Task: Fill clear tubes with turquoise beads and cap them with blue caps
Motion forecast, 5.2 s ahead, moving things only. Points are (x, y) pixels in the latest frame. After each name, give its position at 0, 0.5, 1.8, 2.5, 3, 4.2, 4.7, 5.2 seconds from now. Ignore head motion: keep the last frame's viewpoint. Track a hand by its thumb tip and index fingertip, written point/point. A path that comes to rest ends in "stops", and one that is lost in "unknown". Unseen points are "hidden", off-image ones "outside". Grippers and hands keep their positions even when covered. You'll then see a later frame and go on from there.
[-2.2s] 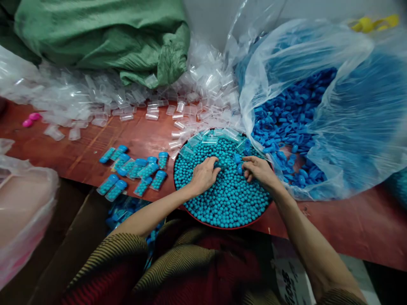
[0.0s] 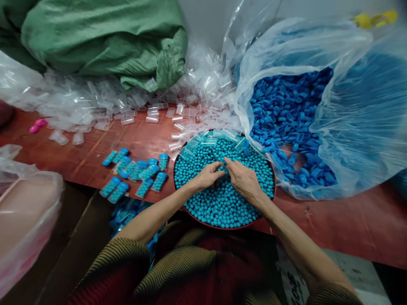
clear tube of beads: (221, 169) (221, 170) (220, 174) (221, 176) (219, 182) (148, 171) stops
blue cap: (226, 168) (226, 168) (223, 172) (222, 172) (220, 177) (155, 170) stops
blue cap: hidden hidden hidden hidden hidden (240, 166) (236, 166) (227, 166)
left hand: (227, 173)/(228, 169) (227, 173)/(226, 162) (226, 177)/(226, 167) (224, 181)/(225, 165) (224, 180)/(223, 175) (219, 166)/(218, 158) (224, 169)/(225, 164) (223, 171)/(225, 167)
right hand: (228, 168)/(223, 160) (230, 171)/(223, 163) (230, 178)/(224, 173) (213, 194)/(221, 165) (209, 193)/(218, 170) (247, 163)/(242, 161) (233, 167)/(236, 163) (231, 169)/(227, 162)

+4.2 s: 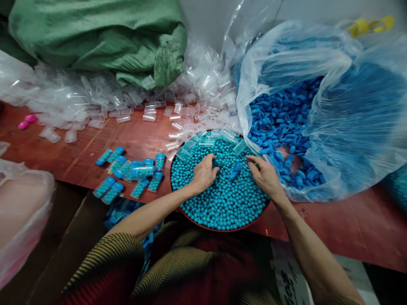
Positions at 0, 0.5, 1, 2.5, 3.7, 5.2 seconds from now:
clear tube of beads: (216, 163) (221, 167) (220, 169) (217, 178) (210, 179) (144, 192)
blue cap: (237, 168) (233, 167) (224, 167) (219, 175) (211, 175) (143, 185)
left hand: (216, 167)/(215, 159) (221, 170)/(222, 165) (220, 173)/(222, 169) (221, 179)/(222, 172) (213, 178)/(215, 173) (221, 174)/(221, 167)
right hand: (244, 165)/(239, 163) (230, 168)/(233, 164) (228, 171)/(224, 163) (227, 183)/(221, 178) (208, 194)/(209, 167) (258, 147)/(261, 148)

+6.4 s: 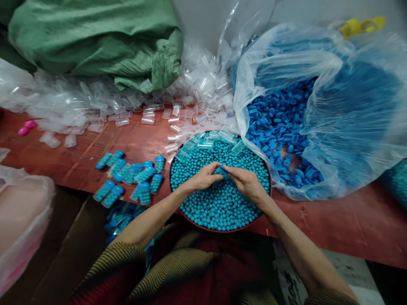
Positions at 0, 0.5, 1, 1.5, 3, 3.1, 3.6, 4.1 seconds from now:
clear tube of beads: (219, 172) (220, 174) (219, 177) (218, 180) (220, 181) (220, 182) (223, 185) (184, 178)
blue cap: (225, 169) (224, 172) (224, 176) (219, 178) (223, 178) (223, 179) (224, 181) (186, 174)
left hand: (226, 177)/(226, 169) (226, 180)/(227, 167) (226, 183)/(228, 169) (223, 184)/(224, 176) (224, 189)/(225, 170) (225, 189)/(226, 171) (231, 187)/(228, 180) (192, 181)/(190, 171)
right hand: (229, 175)/(220, 167) (230, 178)/(221, 171) (229, 180)/(222, 173) (227, 185)/(220, 181) (229, 180)/(222, 173) (227, 183)/(221, 174) (213, 198)/(225, 175) (213, 199)/(217, 177)

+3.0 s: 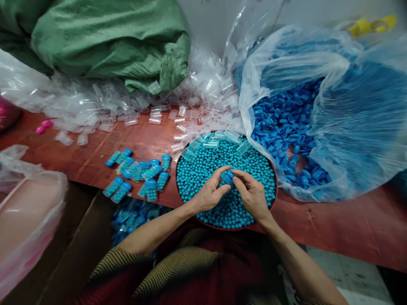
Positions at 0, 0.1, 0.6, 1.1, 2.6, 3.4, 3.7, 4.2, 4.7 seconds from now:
clear tube of beads: (225, 180) (225, 181) (228, 184) (189, 176) (149, 198) stops
blue cap: (228, 176) (228, 177) (229, 179) (191, 172) (151, 193) stops
clear plastic tube: hidden hidden hidden hidden (201, 157) (203, 155) (207, 165) (212, 167) (213, 169)
left hand: (229, 187)/(230, 168) (230, 186)/(231, 170) (237, 185)/(234, 178) (198, 179)/(196, 169) (181, 169)/(181, 157) (203, 162)/(208, 158) (207, 169)/(210, 165) (217, 166)/(211, 160) (222, 177)/(216, 164)
right hand: (234, 178)/(228, 171) (233, 181)/(227, 172) (219, 196)/(230, 173) (218, 197)/(222, 175) (274, 178)/(274, 170) (228, 169)/(221, 165) (234, 174)/(233, 172) (224, 173)/(225, 171) (224, 175)/(221, 165)

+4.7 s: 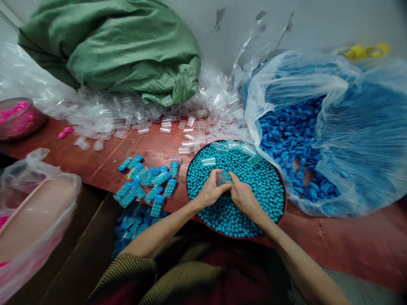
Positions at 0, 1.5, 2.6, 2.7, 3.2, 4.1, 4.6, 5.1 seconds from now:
clear plastic tube: (225, 177) (233, 175) (227, 174) (228, 177) (227, 188) (218, 182) (219, 179) (224, 177)
left hand: (230, 185)/(223, 173) (222, 195)/(227, 182) (221, 197)/(228, 180) (222, 197)/(228, 176) (225, 198)/(228, 177) (213, 193)/(216, 176) (221, 190)/(218, 169) (230, 188)/(225, 166)
right hand: (231, 184)/(228, 173) (240, 175)/(238, 177) (231, 173)/(228, 175) (228, 174)/(224, 177) (229, 173)/(224, 166) (242, 172)/(240, 165) (244, 157)/(240, 165) unknown

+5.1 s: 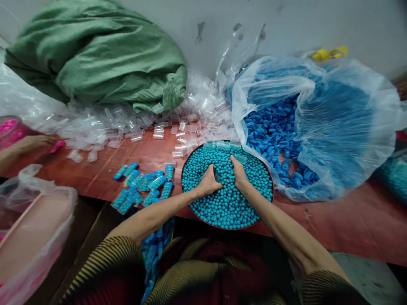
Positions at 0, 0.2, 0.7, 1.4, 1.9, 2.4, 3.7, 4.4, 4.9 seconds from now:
clear plastic tube: (217, 175) (216, 175) (219, 177) (216, 177) (211, 184) (211, 184) (221, 187) (220, 187) (217, 184)
handful of blue caps: hidden hidden hidden hidden (260, 142) (263, 148) (242, 165) stops
blue cap: hidden hidden hidden hidden hidden hidden (238, 176) (225, 186) (221, 181)
left hand: (223, 185)/(217, 165) (230, 185)/(224, 166) (228, 194)/(220, 163) (223, 191)/(213, 165) (213, 187)/(210, 179) (214, 186)/(211, 182) (220, 193)/(222, 187) (221, 190)/(222, 185) (217, 185)/(219, 183)

